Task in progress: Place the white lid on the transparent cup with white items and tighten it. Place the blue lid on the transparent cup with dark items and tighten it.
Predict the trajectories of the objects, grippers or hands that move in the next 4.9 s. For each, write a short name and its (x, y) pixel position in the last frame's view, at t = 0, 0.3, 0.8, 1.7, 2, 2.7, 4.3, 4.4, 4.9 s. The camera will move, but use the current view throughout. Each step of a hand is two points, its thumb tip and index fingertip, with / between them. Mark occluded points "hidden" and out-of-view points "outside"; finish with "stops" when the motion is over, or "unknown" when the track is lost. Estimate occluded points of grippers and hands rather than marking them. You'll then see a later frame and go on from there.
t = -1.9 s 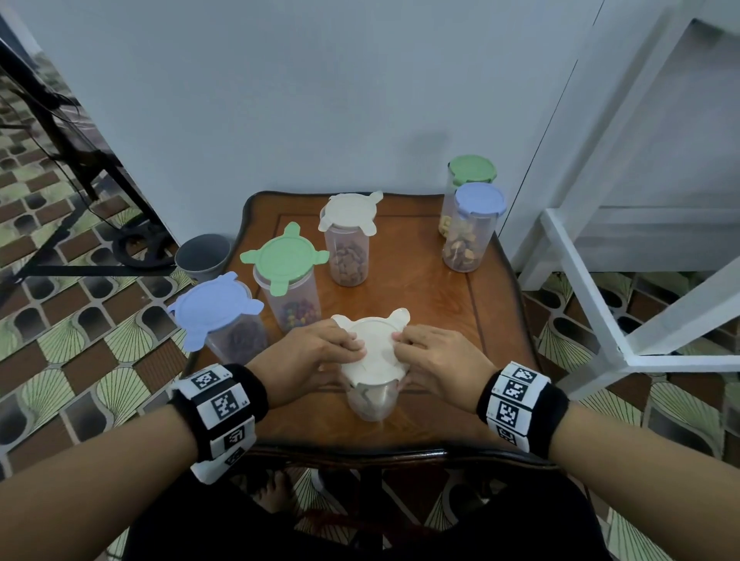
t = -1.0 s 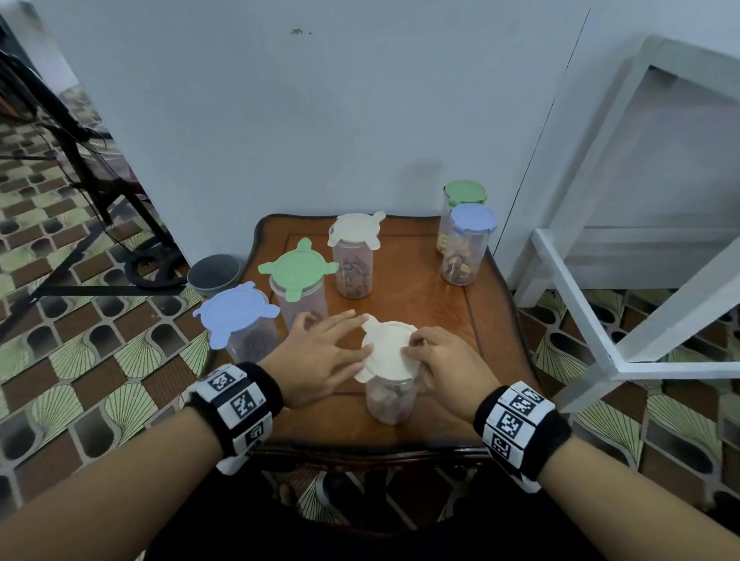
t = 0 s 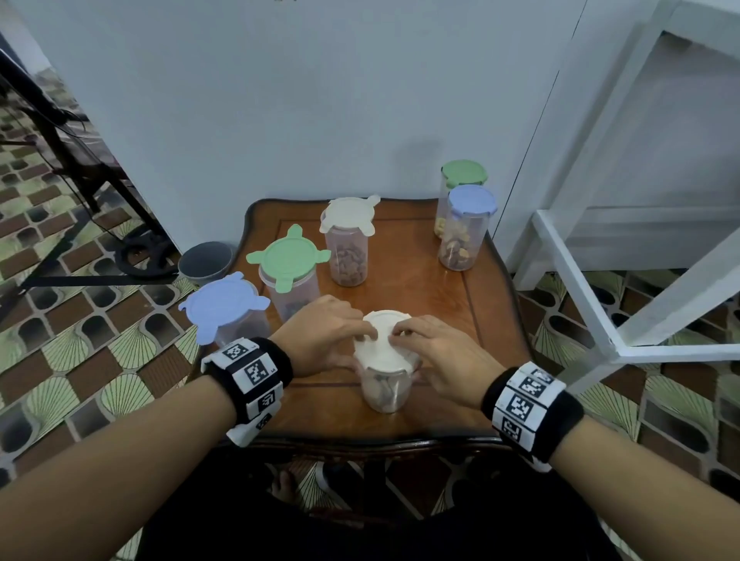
white-lidded clear cup of white items: (386, 361) (388, 356) (388, 351) (391, 354) (394, 353) hidden hidden (406, 204) (406, 204)
right hand: (416, 378)/(391, 341) (414, 373)/(397, 344) (411, 369)/(392, 343) (394, 376)/(400, 326) (383, 375)/(401, 321) unknown

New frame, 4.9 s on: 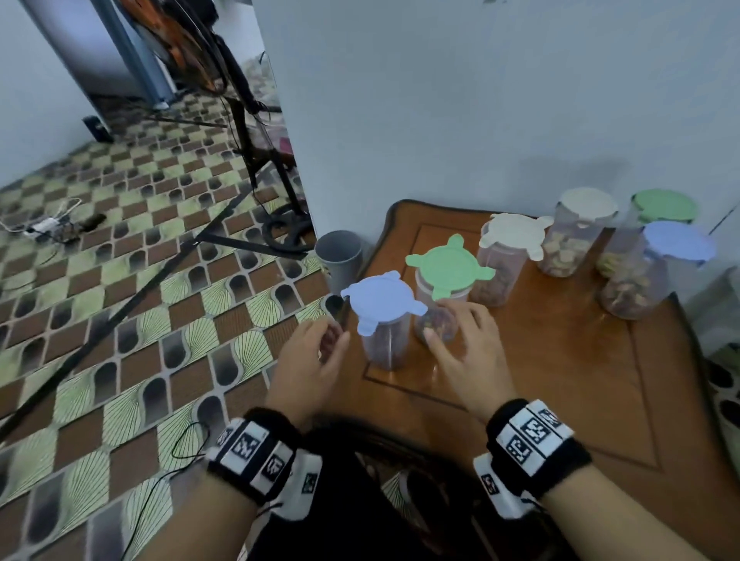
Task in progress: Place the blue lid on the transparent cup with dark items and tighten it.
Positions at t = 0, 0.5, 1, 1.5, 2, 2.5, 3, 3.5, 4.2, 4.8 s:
blue-lidded clear cup of dark items: (384, 319) (384, 319) (415, 368) (524, 394) (543, 389) (544, 391) (541, 389) (531, 385) (529, 379) (532, 377)
left hand: (347, 337)/(343, 341) (376, 298)/(366, 282) (413, 351)/(400, 330) (536, 385)/(518, 348) (565, 389)/(561, 384) (552, 414)/(555, 384) (534, 401)/(539, 377) (512, 396)/(524, 376) (555, 403)/(549, 395) (559, 400)/(524, 346)
right hand: (431, 332)/(436, 305) (398, 305)/(400, 291) (438, 362)/(437, 342) (566, 401)/(566, 381) (578, 394)/(576, 384) (610, 405)/(577, 382) (619, 417)/(586, 391) (582, 404)/(584, 399) (631, 391)/(577, 363) (606, 387)/(574, 358)

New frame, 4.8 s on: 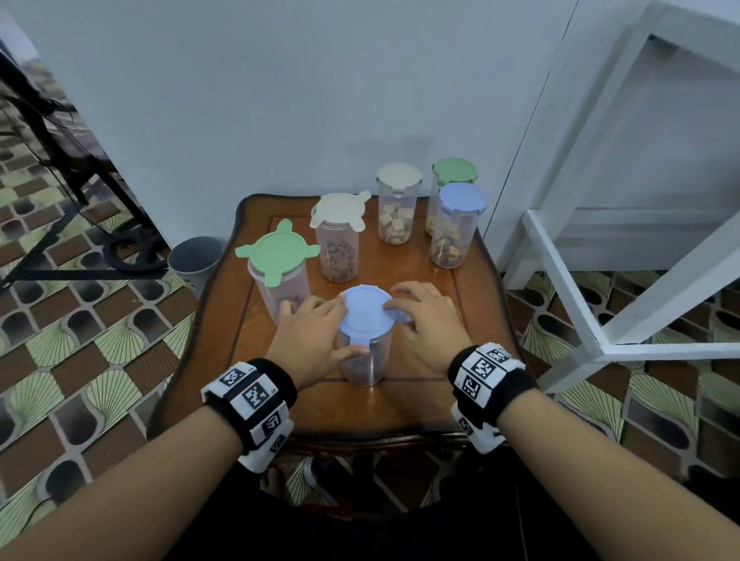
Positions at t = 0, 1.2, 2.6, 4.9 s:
blue-lidded clear cup of dark items: (365, 333) (368, 338) (371, 336) (399, 236)
left hand: (370, 345)/(346, 308) (349, 342)/(345, 324) (355, 345)/(355, 327) (170, 439)/(179, 419)
right hand: (407, 324)/(384, 308) (399, 352)/(382, 328) (390, 348)/(384, 327) (407, 243)/(404, 227)

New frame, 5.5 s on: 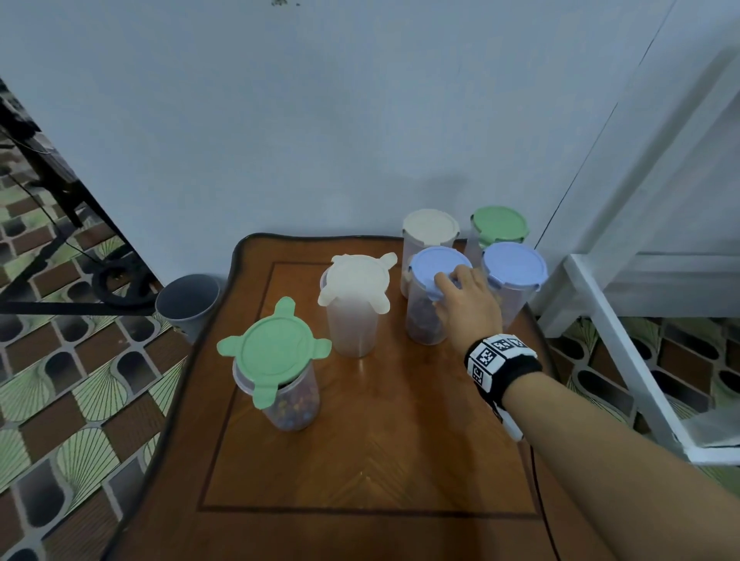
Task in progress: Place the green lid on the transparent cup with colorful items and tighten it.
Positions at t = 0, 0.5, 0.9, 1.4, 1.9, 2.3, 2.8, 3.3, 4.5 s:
green-lidded clear cup of colorful items: (282, 367) (282, 367) (282, 367) (280, 369) (312, 406) (388, 473) (391, 489) (393, 486) (394, 482)
left hand: outside outside (198, 523)/(211, 504) (243, 352)/(243, 329) (286, 409)/(268, 379) (369, 494)/(356, 456) outside/(392, 520) outside/(398, 527) (372, 538)/(388, 503)
right hand: (445, 312)/(443, 291) (393, 377)/(394, 362) (305, 410)/(307, 378) (276, 356)/(283, 330) (308, 399)/(311, 388) (400, 495)/(404, 471) (433, 523)/(412, 490) (453, 530)/(419, 483) (439, 543)/(425, 501)

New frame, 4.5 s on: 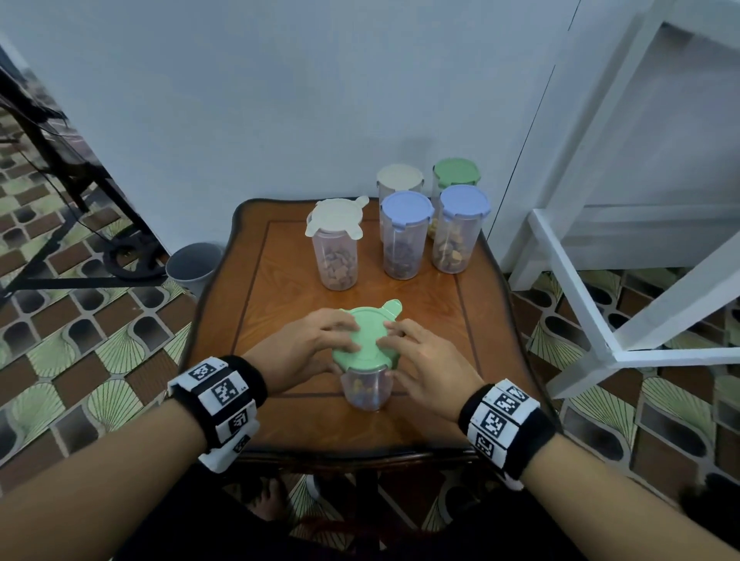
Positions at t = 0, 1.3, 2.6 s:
right hand: (393, 373)/(382, 346) (393, 357)/(372, 333) (396, 356)/(378, 341)

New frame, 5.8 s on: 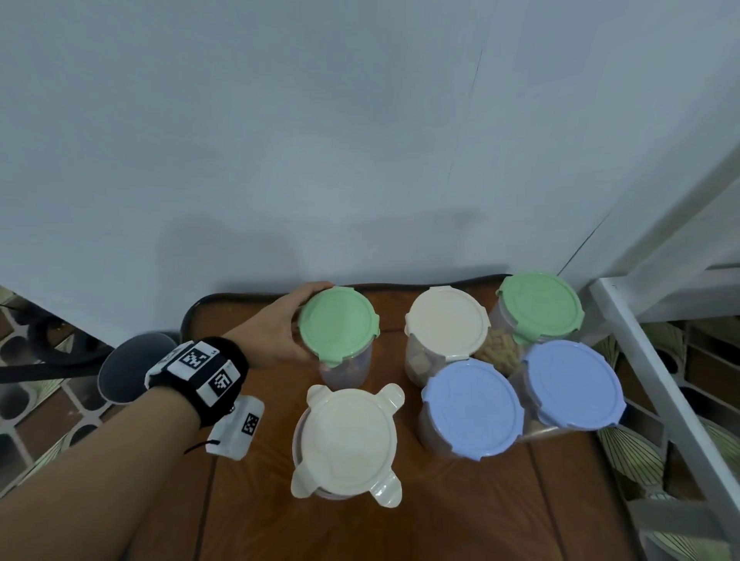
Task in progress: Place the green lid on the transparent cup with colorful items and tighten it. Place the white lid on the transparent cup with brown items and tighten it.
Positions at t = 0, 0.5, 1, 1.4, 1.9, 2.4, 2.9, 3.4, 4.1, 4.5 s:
white-lidded clear cup of brown items: (345, 444) (345, 444) (345, 444) (348, 437) (348, 542) outside outside outside outside outside
left hand: (327, 370)/(335, 292) (328, 385)/(344, 298) (271, 389)/(273, 381) (320, 453)/(289, 413) outside outside outside outside outside outside

